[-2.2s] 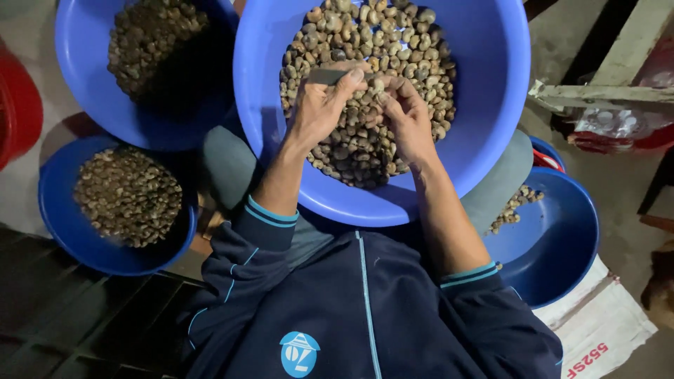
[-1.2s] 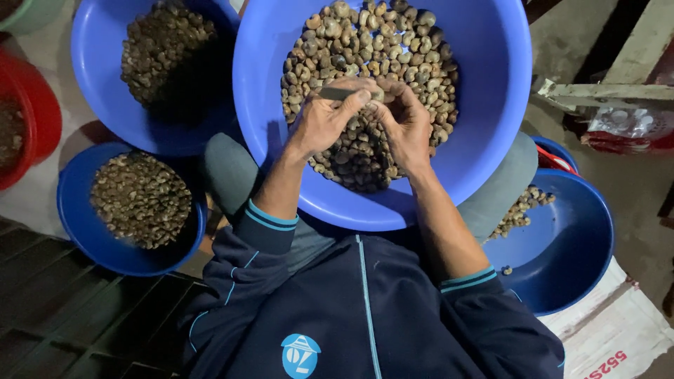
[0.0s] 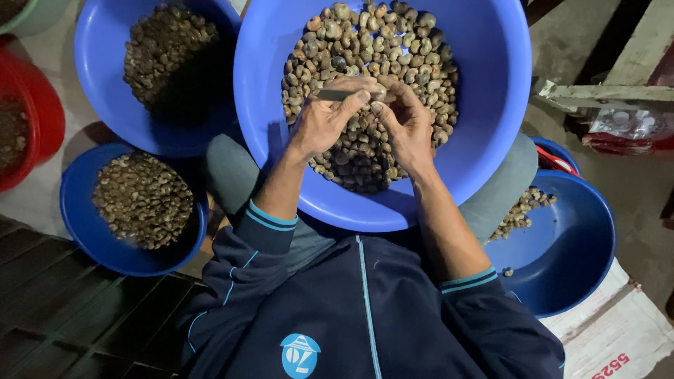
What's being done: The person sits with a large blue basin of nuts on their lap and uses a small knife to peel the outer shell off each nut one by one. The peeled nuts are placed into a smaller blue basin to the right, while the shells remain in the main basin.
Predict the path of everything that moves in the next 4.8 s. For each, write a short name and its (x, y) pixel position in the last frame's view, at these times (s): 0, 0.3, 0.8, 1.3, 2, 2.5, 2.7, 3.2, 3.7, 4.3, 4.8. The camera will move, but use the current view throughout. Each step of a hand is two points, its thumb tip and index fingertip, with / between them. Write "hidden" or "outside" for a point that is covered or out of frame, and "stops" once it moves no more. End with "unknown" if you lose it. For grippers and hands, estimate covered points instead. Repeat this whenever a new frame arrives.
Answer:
small dark knife: (336, 95) (337, 94) (334, 93) (343, 96) (328, 79) (333, 69) (332, 80) (323, 86) (335, 93) (343, 100) (343, 95)
cashew nut: (377, 93) (378, 93) (376, 94) (383, 92) (557, 174) hidden hidden hidden hidden hidden hidden
left hand: (367, 94)/(376, 87) (369, 95)/(379, 90) (364, 93)/(374, 85) (370, 96)/(379, 87) (351, 77)/(357, 61) (361, 71)/(364, 59) (357, 86)/(362, 79) (346, 86)/(352, 71) (360, 92)/(370, 83) (371, 99)/(381, 92) (369, 99)/(378, 92)
right hand: (379, 102)/(382, 76) (376, 103)/(382, 79) (374, 102)/(379, 80) (391, 95)/(377, 83) (559, 183)/(560, 171) (575, 195)/(581, 184) (496, 133)/(505, 112) (411, 102)/(410, 90) (380, 101)/(388, 88) (380, 105)/(391, 91) (383, 109)/(391, 100)

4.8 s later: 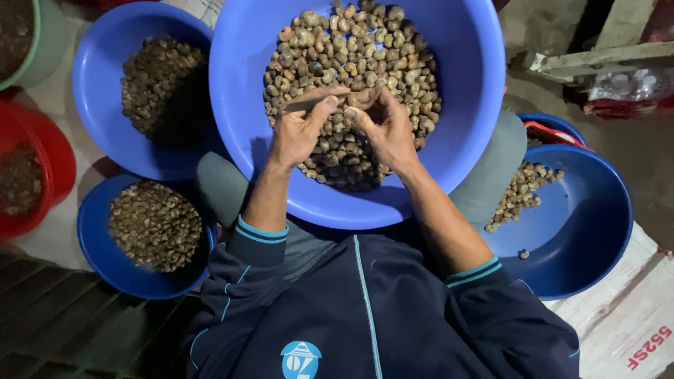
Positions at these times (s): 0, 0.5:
small dark knife: (305, 103) (342, 122)
cashew nut: (356, 99) (569, 188)
left hand: (331, 102)/(340, 94) (357, 126)/(359, 123)
right hand: (348, 110)/(356, 99) (562, 174)/(570, 177)

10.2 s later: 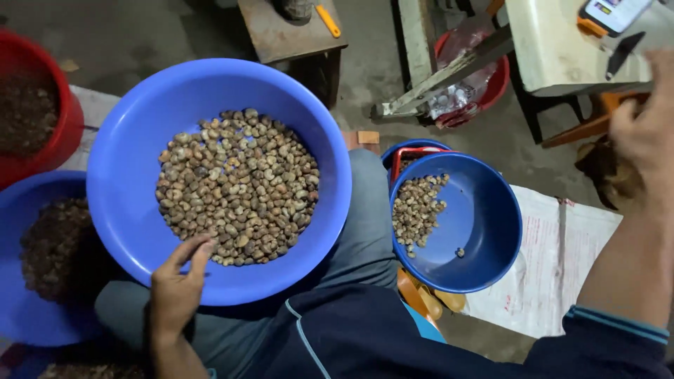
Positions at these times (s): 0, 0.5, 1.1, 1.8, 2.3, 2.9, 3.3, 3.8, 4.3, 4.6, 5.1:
small dark knife: (623, 53) hidden hidden (162, 213) (198, 208) (196, 213) (201, 213) (199, 213) (163, 224) (152, 210) (167, 212)
cashew nut: hidden hidden hidden hidden (201, 193) (199, 197) (198, 197) (199, 201) (290, 164) hidden hidden
left hand: (207, 249)/(207, 235) (207, 235)/(210, 227) (179, 223)/(184, 211) (135, 214)/(147, 200) (180, 204)/(185, 192) (188, 205)/(193, 196) (188, 206)/(192, 196) (187, 206)/(193, 197) (181, 204)/(182, 195) (172, 191)/(176, 180) (167, 201)/(172, 192)

